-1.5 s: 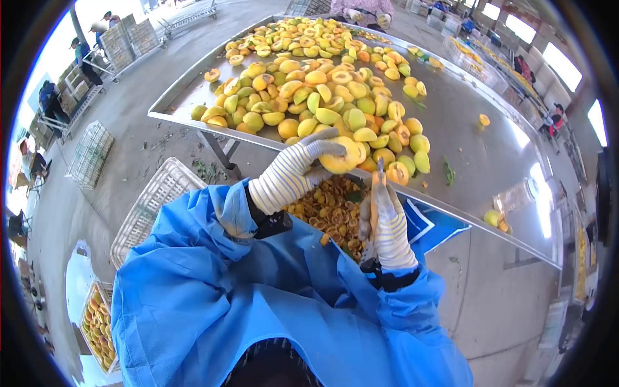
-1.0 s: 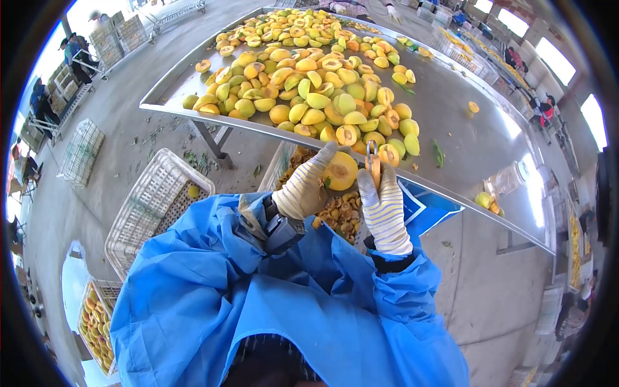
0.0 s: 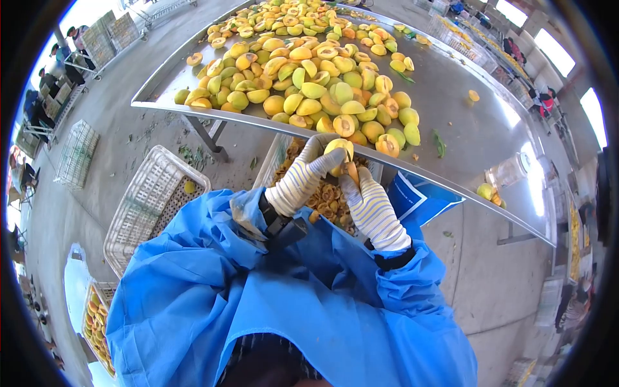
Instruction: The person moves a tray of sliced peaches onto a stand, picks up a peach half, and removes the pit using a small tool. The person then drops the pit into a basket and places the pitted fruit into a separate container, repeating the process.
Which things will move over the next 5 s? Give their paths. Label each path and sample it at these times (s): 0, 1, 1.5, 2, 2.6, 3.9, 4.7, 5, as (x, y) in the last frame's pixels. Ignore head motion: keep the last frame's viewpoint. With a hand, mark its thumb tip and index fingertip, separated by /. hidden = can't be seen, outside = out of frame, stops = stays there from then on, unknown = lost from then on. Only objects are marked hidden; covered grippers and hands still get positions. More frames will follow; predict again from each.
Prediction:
pitting tool with orange handle: (351, 170) (337, 193) (335, 190) (324, 185) (323, 176) (345, 185) (337, 162) (326, 165)
yellow peach half: (339, 153) (324, 160) (332, 161) (332, 165) (338, 169) hidden hidden (161, 237)
yellow-green peach half: hidden hidden hidden hidden hidden hidden (290, 103) (307, 151)
left hand: (335, 142)/(344, 141) (330, 138)/(342, 150) (340, 138)/(348, 151) (331, 140)/(335, 150) (336, 139)/(340, 149) (212, 156)/(209, 146) (289, 104)/(291, 87) (285, 126)/(312, 128)
right hand: (342, 181)/(351, 180) (342, 180)/(332, 208) (345, 177)/(330, 203) (324, 174)/(316, 195) (322, 172)/(318, 193) (338, 197)/(350, 182) (327, 170)/(333, 166) (318, 175)/(327, 171)

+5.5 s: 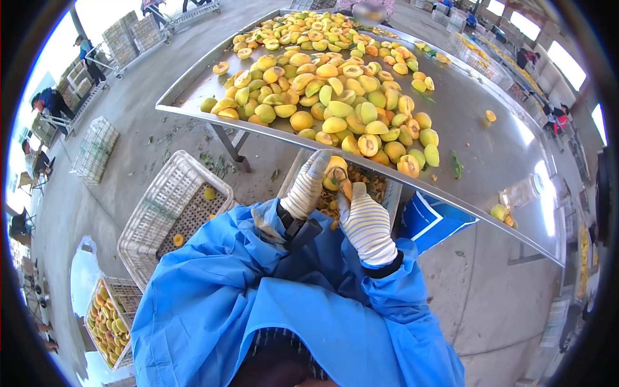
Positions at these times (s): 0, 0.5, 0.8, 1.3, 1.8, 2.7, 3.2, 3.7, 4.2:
pitting tool with orange handle: (345, 187) (338, 189) (338, 190) (337, 191) (341, 194) (370, 189) (365, 209) (392, 212) (366, 172)
yellow-green peach half: (335, 172) (335, 171) (334, 172) (341, 177) (354, 172) (342, 164) (241, 198) (174, 223) (174, 223)
yellow peach half: hidden hidden hidden hidden hidden hidden hidden (340, 118) (343, 174)
left hand: (323, 151)/(338, 153) (325, 155)/(334, 155) (325, 156)/(335, 157) (337, 162)/(342, 162) (337, 162)/(346, 156) (332, 149)/(344, 143) (291, 141)/(289, 128) (342, 109)/(333, 93) (335, 158)/(352, 153)
right hand: (340, 196)/(354, 195) (332, 198)/(340, 194) (330, 201)/(340, 196) (329, 196)/(327, 201) (350, 187)/(336, 204) (366, 205)/(375, 191) (365, 219)/(371, 188) (384, 219)/(393, 201) (355, 184)/(360, 166)

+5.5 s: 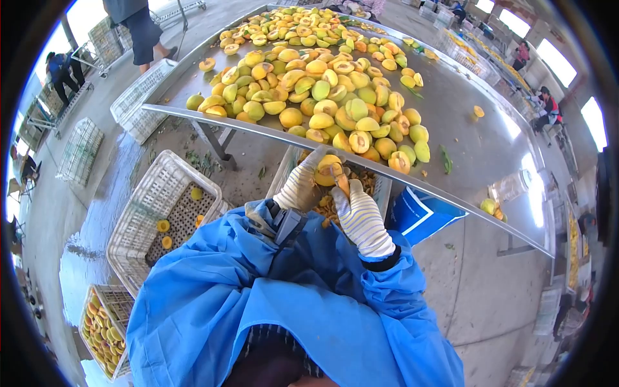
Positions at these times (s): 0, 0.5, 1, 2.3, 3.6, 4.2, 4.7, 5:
pitting tool with orange handle: (342, 182) (335, 185) (337, 182) (334, 201) (368, 210) (353, 181) (344, 197) (353, 198)
yellow peach half: (327, 170) (329, 170) (331, 166) (335, 181) hidden (182, 199) stops
orange peach half: hidden hidden hidden hidden (289, 72) (346, 169) (345, 188) (345, 192)
left hand: (322, 148)/(333, 149) (321, 156)/(331, 154) (317, 157)/(331, 153) (340, 157)/(345, 166) (289, 81)/(285, 65) (323, 141)/(342, 140) (341, 157)/(343, 156) (351, 158)/(355, 154)
right hand: (335, 193)/(346, 190) (326, 197)/(331, 193) (329, 193)/(336, 193) (339, 193)/(332, 215) (367, 220)/(373, 202) (347, 191)/(360, 187) (338, 210)/(346, 200) (358, 198)/(350, 212)

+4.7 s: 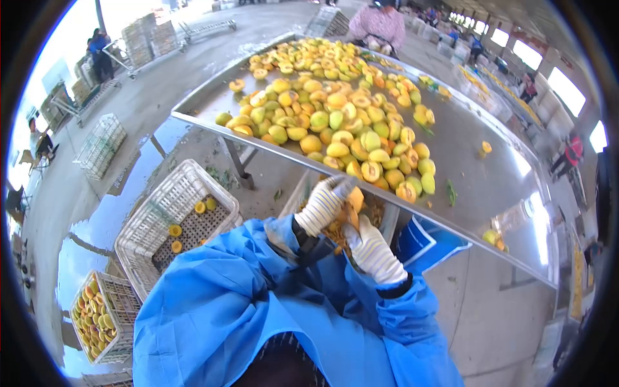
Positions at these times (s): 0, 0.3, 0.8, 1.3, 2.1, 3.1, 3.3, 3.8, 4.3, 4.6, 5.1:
pitting tool with orange handle: (352, 217) (360, 216) (356, 224) (354, 216) (379, 214) (377, 216) (377, 208) (366, 214) (368, 215) (357, 221) (357, 220)
orange peach half: (353, 199) (363, 195) (363, 199) (360, 201) (352, 186) (220, 214) (201, 218) stops
yellow peach half: hidden hidden hidden hidden hidden (342, 143) (348, 151) (366, 200) (372, 202) (364, 206) (372, 202)
left hand: (352, 180)/(355, 181) (361, 180)/(365, 179) (354, 182)/(357, 181) (353, 184)/(357, 184) (342, 159)/(359, 167) (345, 150)/(343, 139) (332, 138)/(347, 147) (355, 180)/(365, 183) (350, 177)/(368, 187) (354, 182)/(363, 192) (357, 187)/(363, 187)
right hand: (346, 228)/(354, 220) (365, 216)/(357, 229) (360, 215)/(349, 231) (355, 217)/(351, 229) (390, 206)/(373, 222) (373, 223)/(379, 223) (372, 216)/(371, 216) (359, 225)/(370, 222) (363, 226)/(365, 225) (352, 231)/(356, 226) (353, 225)/(346, 233)

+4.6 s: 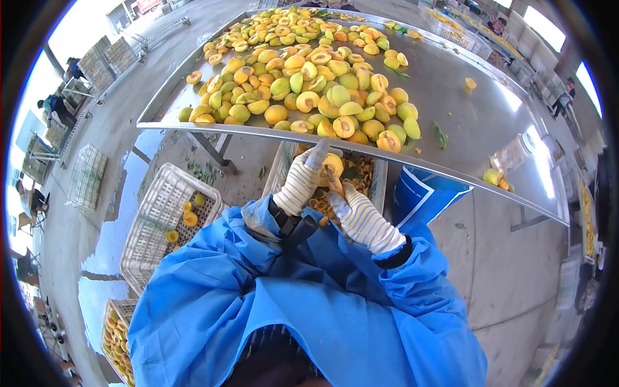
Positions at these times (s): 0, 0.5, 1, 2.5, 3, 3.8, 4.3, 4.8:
pitting tool with orange handle: (336, 185) (334, 183) (338, 186) (333, 164) (363, 159) (360, 180) (361, 179) (339, 169)
yellow peach half: (330, 167) (329, 162) (334, 166) (338, 151) (318, 167) (223, 216) (185, 237) (185, 237)
yellow peach half: hidden hidden hidden hidden hidden hidden (305, 96) (319, 147)
left hand: (320, 143)/(335, 152) (324, 147)/(333, 146) (325, 147)/(341, 149) (314, 156)/(329, 147) (282, 147)/(306, 145) (274, 118)/(270, 104) (312, 100)/(298, 92) (298, 123)/(325, 127)
right hand: (330, 196)/(336, 190) (329, 191)/(325, 200) (340, 182)/(336, 206) (320, 176)/(322, 166) (353, 167)/(357, 159) (354, 181)/(363, 177) (359, 188)/(367, 172) (334, 180)/(344, 171)

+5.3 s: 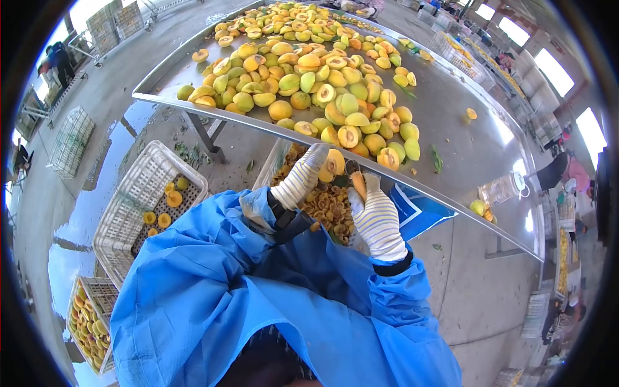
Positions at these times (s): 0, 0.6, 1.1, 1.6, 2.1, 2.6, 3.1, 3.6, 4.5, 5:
pitting tool with orange handle: (358, 183) (340, 186) (343, 183) (339, 191) (335, 203) (331, 198) (347, 178) (361, 197) (354, 190) (339, 185)
yellow peach half: (333, 163) (340, 168) (338, 163) (333, 175) (334, 177) (335, 172) (333, 172) hidden hidden (178, 187)
yellow-orange peach half: hidden hidden hidden hidden hidden hidden hidden hidden (285, 99) (325, 168)
left hand: (328, 150)/(333, 146) (329, 151)/(340, 154) (337, 154)/(343, 155) (339, 160)/(346, 168) (340, 153)/(346, 165) (328, 146)/(345, 158) (325, 151)/(337, 154) (224, 163)/(220, 154) (282, 84)/(288, 94) (312, 132)/(331, 155)
right hand: (351, 192)/(361, 180) (337, 195)/(348, 191) (337, 191)/(335, 195) (337, 196)/(334, 206) (338, 190)/(328, 210) (342, 184)/(322, 206) (330, 183)/(344, 172) (356, 210)/(368, 199) (346, 199)/(353, 191) (336, 198)/(348, 192)

